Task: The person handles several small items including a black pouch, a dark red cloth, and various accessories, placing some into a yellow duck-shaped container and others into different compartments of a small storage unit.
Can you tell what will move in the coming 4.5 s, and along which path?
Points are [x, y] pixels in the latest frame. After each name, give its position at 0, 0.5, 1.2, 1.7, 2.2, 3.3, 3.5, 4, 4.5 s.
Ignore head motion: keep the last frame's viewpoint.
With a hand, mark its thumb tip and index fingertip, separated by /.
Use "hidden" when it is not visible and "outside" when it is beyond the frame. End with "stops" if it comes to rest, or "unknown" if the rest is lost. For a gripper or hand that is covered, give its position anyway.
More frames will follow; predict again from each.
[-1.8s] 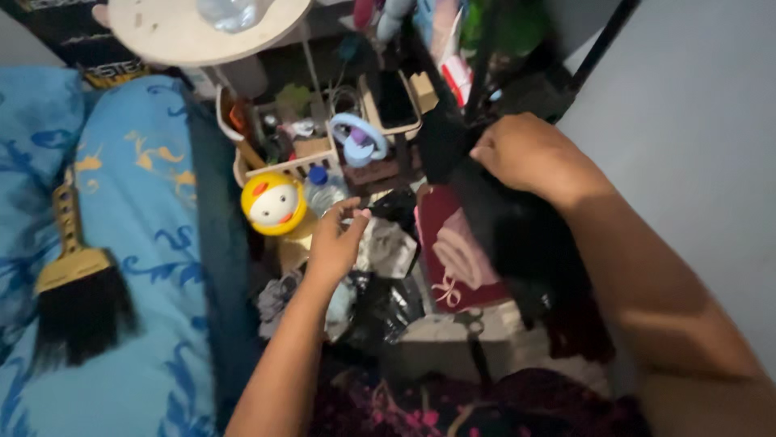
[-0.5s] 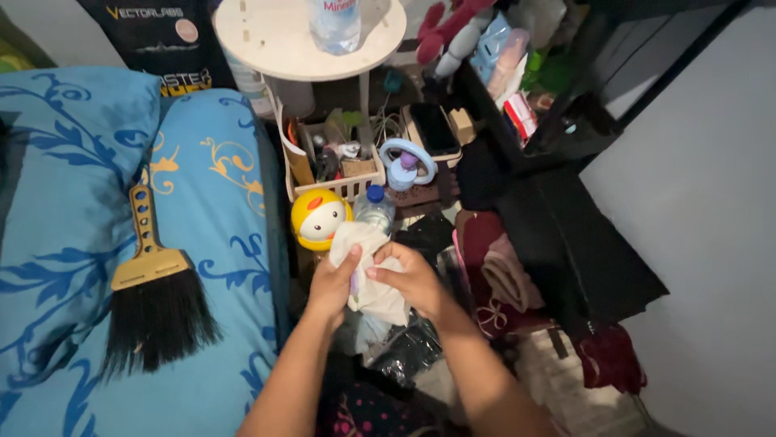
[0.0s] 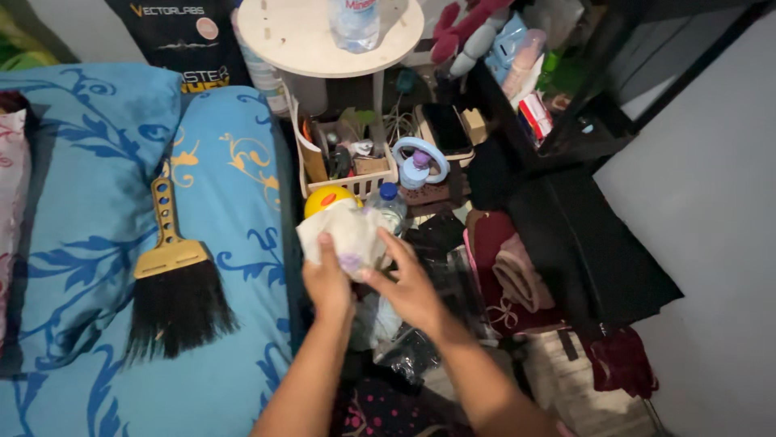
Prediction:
white floral cloth: [343, 237] [401, 226] [357, 232] [390, 246] [410, 280] hidden hidden hidden hidden
left hand: [323, 235]/[334, 229] [368, 245]/[355, 237] [351, 239]/[351, 225] [406, 263]/[403, 247] [417, 308]/[427, 280] [417, 233]/[421, 236] [423, 234]/[429, 235] [423, 236]/[430, 240] [436, 228]/[444, 232]
right hand: [369, 272]/[377, 240] [402, 239]/[402, 225] [383, 277]/[384, 235] [399, 258]/[395, 236] [440, 279]/[429, 262] [571, 48]/[576, 38] [571, 44]/[575, 33] [570, 38]/[574, 26] [552, 33]/[555, 14]

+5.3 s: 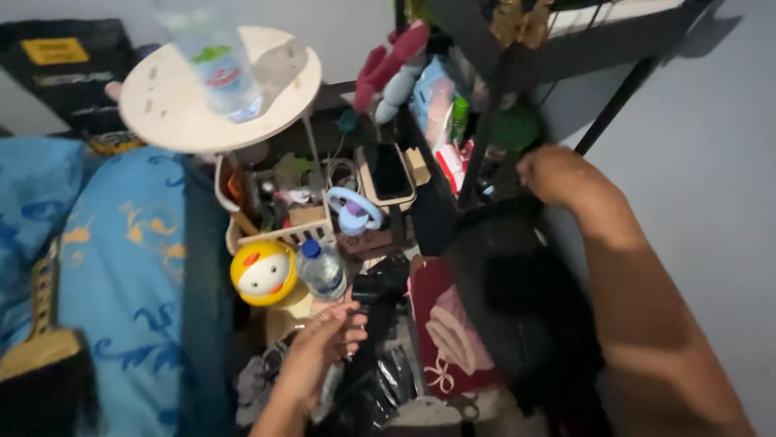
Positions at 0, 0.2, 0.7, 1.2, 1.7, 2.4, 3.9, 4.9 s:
folded black plastic bag: [381, 325] [381, 325] [381, 325] [381, 325] [381, 325] [381, 325] [306, 345] [336, 358]
folded black plastic bag: [378, 289] [378, 289] [378, 289] [378, 289] [378, 289] [378, 289] [378, 289] [355, 286]
left hand: [339, 315]/[355, 308] [300, 336]/[320, 325] [252, 372]/[277, 357] [279, 346]/[298, 338] [271, 340]/[282, 337] [298, 340]/[301, 336] [247, 321]/[257, 328] [276, 331]/[299, 336]
right hand: [524, 170]/[521, 160] [518, 190]/[516, 175] [486, 158]/[486, 159] [498, 178]/[494, 163] [392, 322]/[391, 317] [365, 334]/[363, 329] [376, 354]/[381, 334] [342, 309]/[359, 261]

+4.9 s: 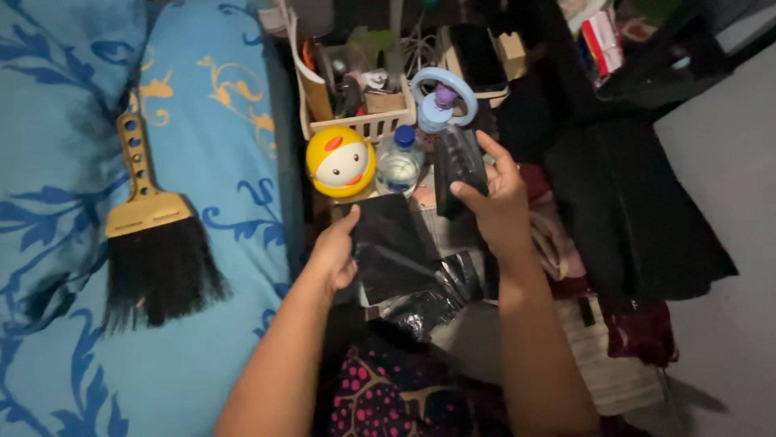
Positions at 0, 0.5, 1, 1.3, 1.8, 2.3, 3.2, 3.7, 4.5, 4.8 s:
folded black plastic bag: [390, 246] [381, 234] [384, 220] [400, 231] [410, 224] [403, 230] [367, 227] [364, 220] [374, 215] [382, 205]
folded black plastic bag: [460, 168] [390, 239] hidden hidden hidden hidden hidden hidden hidden hidden
folded black plastic bag: [462, 179] [462, 179] [462, 179] [462, 179] [462, 179] [462, 179] [462, 179] [422, 210] [399, 212] [397, 229]
left hand: [357, 208]/[377, 217] [346, 200]/[371, 208] [371, 221]/[367, 203] [389, 223]/[396, 214] [355, 199]/[373, 223] [363, 201]/[391, 206] [354, 207]/[362, 206] [353, 202]/[360, 209] [372, 213]/[384, 206] [377, 221]/[379, 213]
right hand: [453, 188]/[475, 138] [398, 274]/[388, 264] [450, 201]/[445, 202] [424, 205]/[428, 207] [454, 193]/[450, 186] [412, 202]/[431, 164] [448, 202]/[449, 201] [445, 195]/[438, 178] [423, 202]/[427, 184] [417, 202]/[423, 199]

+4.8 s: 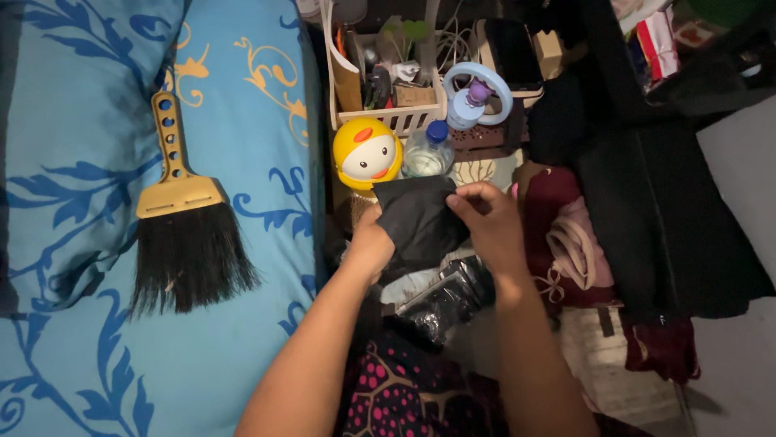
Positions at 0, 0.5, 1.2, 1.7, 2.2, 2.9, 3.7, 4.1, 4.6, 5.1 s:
folded black plastic bag: [406, 200] [400, 195] [430, 225] [411, 214] [403, 212] [394, 212] [446, 258] [416, 211] [417, 205] [438, 204]
folded black plastic bag: [424, 225] [470, 288] [434, 219] [412, 214] [409, 212] [398, 213] hidden hidden hidden hidden
folded black plastic bag: [470, 279] [470, 279] [470, 279] [470, 279] [470, 283] [494, 229] [450, 239] [420, 202] [417, 204] hidden
left hand: [404, 216]/[405, 208] [386, 186]/[397, 181] [380, 191]/[405, 191] [396, 193]/[403, 184] [376, 191]/[384, 184] [375, 191]/[379, 188] [429, 217]/[436, 229] [384, 192]/[407, 197] [368, 190]/[391, 191] [420, 206]/[424, 200]
right hand: [449, 198]/[455, 196] [467, 220]/[471, 216] [481, 169]/[496, 139] [421, 222]/[422, 194] [472, 266]/[487, 243] [495, 232]/[498, 222] [450, 241]/[446, 190] [445, 216]/[453, 223] [438, 229]/[444, 221] [460, 210]/[456, 202]

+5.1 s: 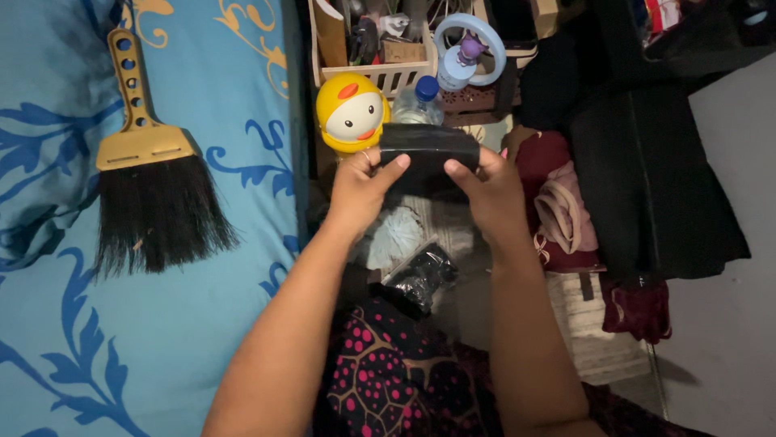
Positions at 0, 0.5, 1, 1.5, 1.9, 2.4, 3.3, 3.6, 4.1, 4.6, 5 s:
folded black plastic bag: [427, 158] [424, 195] [416, 165] [403, 165] [399, 159] [376, 149] [368, 152] [404, 206] [396, 179] [391, 168] [405, 176]
left hand: [407, 159]/[411, 154] [423, 196]/[405, 202] [397, 154]/[407, 156] [398, 161]/[404, 159] [400, 159]/[406, 173] [376, 145]/[390, 144] [368, 137]/[392, 137] [418, 210]/[416, 216] [400, 180]/[408, 185] [393, 170]/[404, 170] [399, 179]/[409, 175]
right hand: [449, 165]/[445, 157] [425, 185]/[434, 175] [434, 168]/[433, 148] [414, 164]/[428, 148] [415, 159]/[421, 138] [393, 169]/[393, 140] [380, 190]/[377, 155] [404, 172]/[398, 165] [469, 180]/[467, 180] [447, 175]/[446, 174] [467, 146]/[459, 145]

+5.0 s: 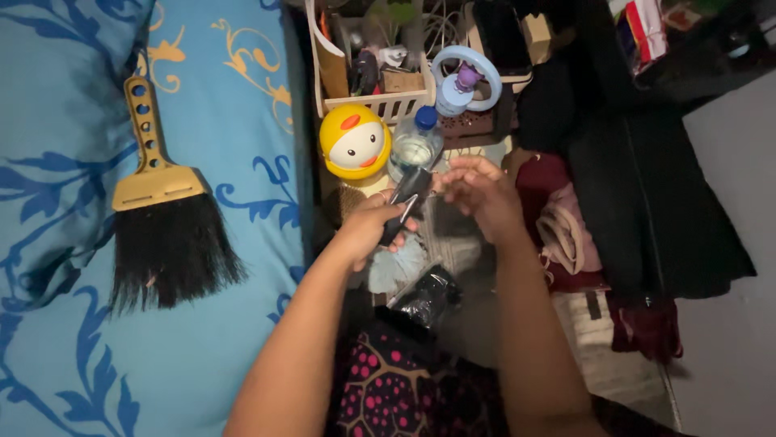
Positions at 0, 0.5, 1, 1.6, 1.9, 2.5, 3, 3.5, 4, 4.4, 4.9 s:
folded black plastic bag: [405, 204] [422, 210] [379, 172] [417, 183] [432, 201] [398, 178] [365, 170] [393, 186] [386, 188] [414, 201] [420, 206]
thin rubber band: [441, 182] [448, 192] [397, 194] [414, 189] [409, 189] [399, 189] [394, 192] [397, 197] [402, 189] [407, 200] [416, 205]
left hand: [400, 208]/[409, 202] [416, 218]/[421, 223] [365, 169]/[380, 184] [404, 184]/[415, 175] [422, 204]/[429, 197] [397, 180]/[400, 178] [359, 165]/[365, 168] [392, 178]/[397, 190] [384, 175]/[396, 176] [420, 210]/[421, 198] [420, 221]/[413, 205]
right hand: [465, 173]/[457, 172] [445, 208]/[451, 172] [420, 214]/[430, 221] [452, 184]/[450, 146] [418, 198]/[439, 179] [403, 198]/[415, 183] [424, 196]/[437, 200] [393, 209]/[405, 200] [476, 188]/[461, 204] [443, 192]/[441, 162] [427, 190]/[436, 168]

